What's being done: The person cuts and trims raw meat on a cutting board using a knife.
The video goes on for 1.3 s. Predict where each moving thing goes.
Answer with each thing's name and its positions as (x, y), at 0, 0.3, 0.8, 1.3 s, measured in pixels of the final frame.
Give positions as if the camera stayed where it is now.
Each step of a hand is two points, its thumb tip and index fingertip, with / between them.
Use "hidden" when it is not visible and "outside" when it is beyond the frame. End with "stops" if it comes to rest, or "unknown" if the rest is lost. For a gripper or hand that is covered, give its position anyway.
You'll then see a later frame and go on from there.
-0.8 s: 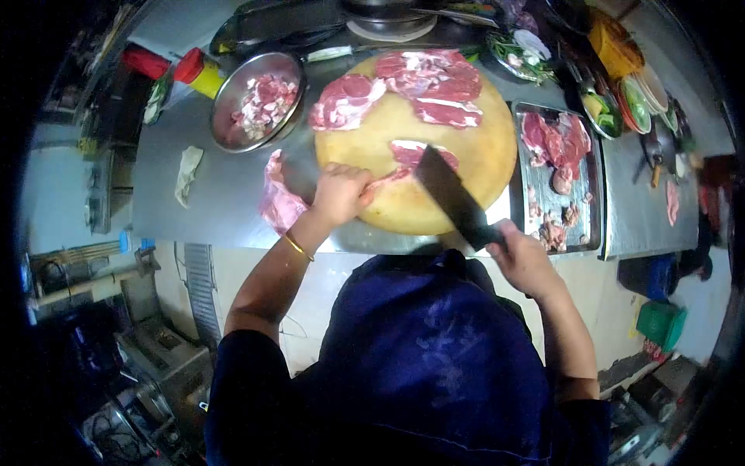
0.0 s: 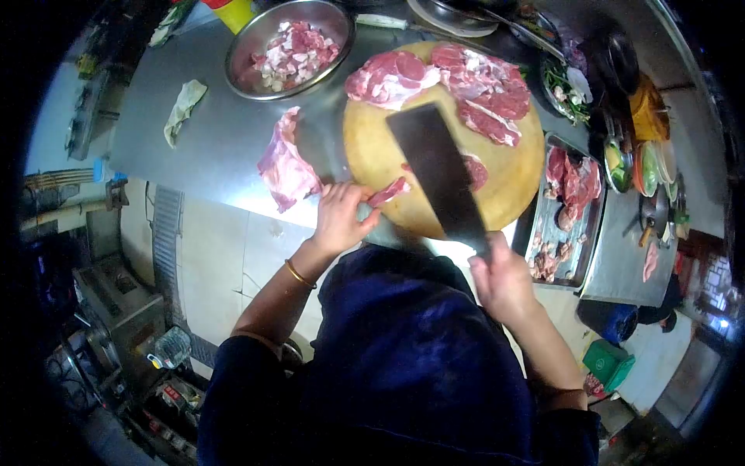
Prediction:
dark-bladed cleaver: (440, 175) (463, 193) (526, 218) (527, 219)
narrow strip of raw meat: (385, 193) (395, 188) (441, 189) hidden
left hand: (375, 210)/(368, 200) (383, 195)/(381, 190) (442, 185)/(441, 174) (397, 110)/(402, 96)
right hand: (468, 258)/(480, 240) (486, 259)/(495, 248) (520, 270)/(528, 261) (518, 268)/(528, 261)

